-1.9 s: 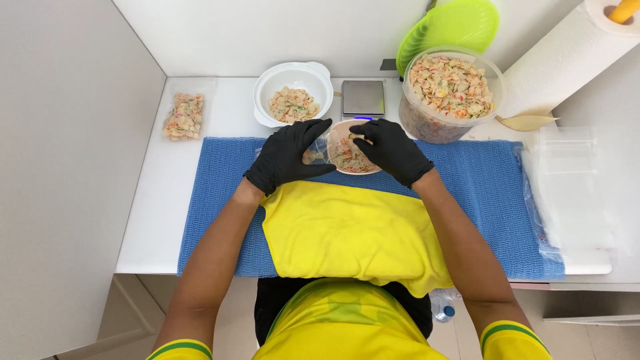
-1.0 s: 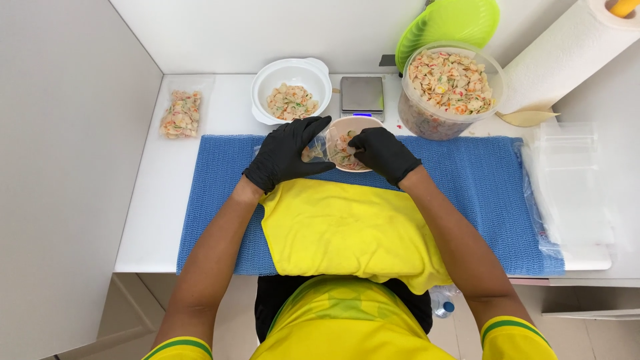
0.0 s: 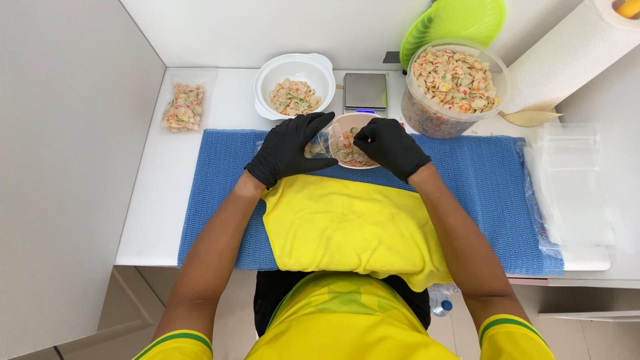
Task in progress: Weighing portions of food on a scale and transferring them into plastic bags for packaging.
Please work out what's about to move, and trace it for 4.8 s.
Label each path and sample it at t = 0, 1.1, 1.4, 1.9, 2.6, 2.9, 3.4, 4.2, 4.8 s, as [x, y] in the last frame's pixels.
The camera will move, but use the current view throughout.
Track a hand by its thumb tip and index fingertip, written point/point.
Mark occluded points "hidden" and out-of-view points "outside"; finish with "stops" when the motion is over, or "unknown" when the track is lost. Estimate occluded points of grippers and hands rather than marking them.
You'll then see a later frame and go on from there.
right hand: [357, 141]/[357, 142] [355, 134]/[354, 125] [356, 148]/[356, 144] [355, 133]/[354, 128] [350, 134]/[348, 126] [349, 156]/[346, 147] [359, 135]/[358, 132] [360, 140]/[354, 135] [348, 154]/[346, 149]

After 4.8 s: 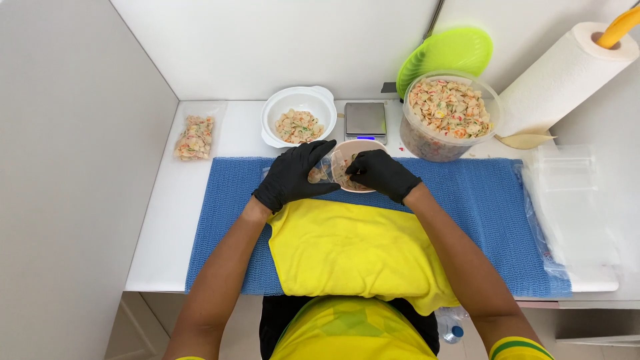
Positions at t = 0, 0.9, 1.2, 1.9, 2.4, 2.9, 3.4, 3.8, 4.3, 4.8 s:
right hand: [351, 179]/[349, 174] [359, 176]/[356, 172] [360, 175]/[360, 172] [357, 164]/[356, 155] [355, 147]/[354, 143] [353, 175]/[351, 173] [354, 145]/[352, 141] [356, 176]/[353, 172] [360, 153]/[356, 145] [340, 161]/[338, 154]

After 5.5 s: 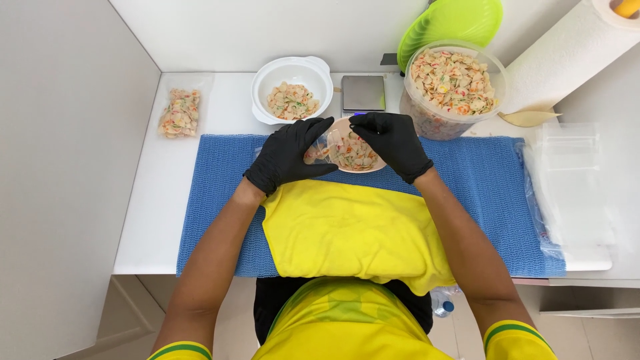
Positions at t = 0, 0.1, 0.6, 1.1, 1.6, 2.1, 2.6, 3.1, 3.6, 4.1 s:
left hand: [334, 170]/[331, 119] [333, 171]/[331, 120] [334, 168]/[330, 121] [335, 169]/[330, 124] [333, 174]/[331, 122] [333, 174]/[331, 122] [336, 167]/[330, 120] [329, 163]/[320, 108] [333, 166]/[330, 119] [333, 167]/[330, 119]
right hand: [358, 126]/[353, 119] [347, 131]/[347, 122] [355, 144]/[355, 142] [351, 135]/[348, 130] [355, 144]/[356, 140] [348, 159]/[345, 152] [352, 138]/[351, 135] [345, 157]/[343, 149] [348, 134]/[344, 128] [357, 145]/[359, 143]

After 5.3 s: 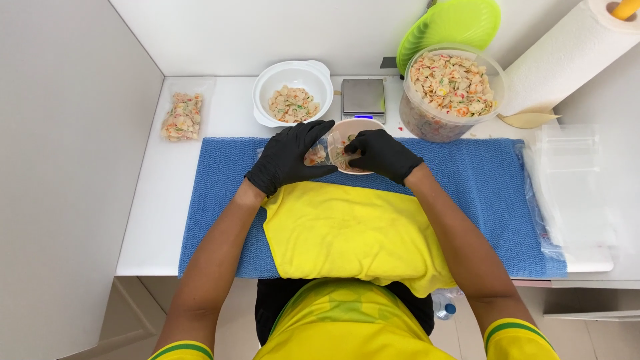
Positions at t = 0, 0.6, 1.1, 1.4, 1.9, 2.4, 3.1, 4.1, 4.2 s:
clear plastic zip bag: [313, 154] [308, 151] [258, 132] [303, 144] [313, 152] stops
left hand: [333, 174]/[331, 124] [332, 165]/[327, 118] [223, 106]/[219, 68] [327, 158]/[320, 105] [338, 166]/[333, 118] stops
right hand: [348, 162]/[347, 154] [352, 144]/[353, 137] [356, 148]/[356, 142] [359, 156]/[361, 144] [355, 123]/[357, 124] [352, 152]/[354, 149] [345, 161]/[344, 153] [346, 130]/[347, 127] [353, 126]/[354, 123]

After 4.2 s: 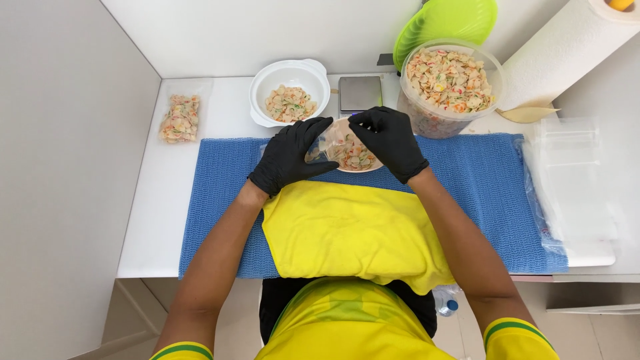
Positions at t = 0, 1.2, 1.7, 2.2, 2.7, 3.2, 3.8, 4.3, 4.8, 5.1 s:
right hand: [350, 125]/[351, 122] [347, 131]/[343, 128] [351, 154]/[347, 149] [352, 129]/[350, 126] [360, 134]/[355, 128] [355, 156]/[352, 147] [346, 162]/[343, 150] [346, 130]/[346, 126] [350, 152]/[351, 149] [351, 132]/[353, 129]

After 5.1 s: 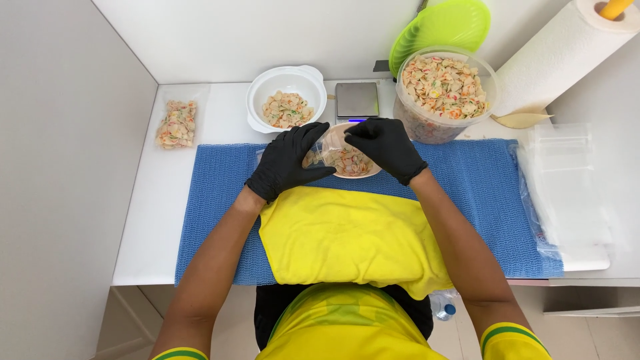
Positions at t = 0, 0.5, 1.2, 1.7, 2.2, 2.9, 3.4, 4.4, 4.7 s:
right hand: [348, 138]/[350, 135] [343, 160]/[343, 157] [351, 163]/[349, 159] [355, 145]/[350, 136] [353, 149]/[351, 141] [345, 158]/[342, 153] [355, 147]/[357, 145] [357, 143]/[356, 139] [348, 138]/[344, 132]

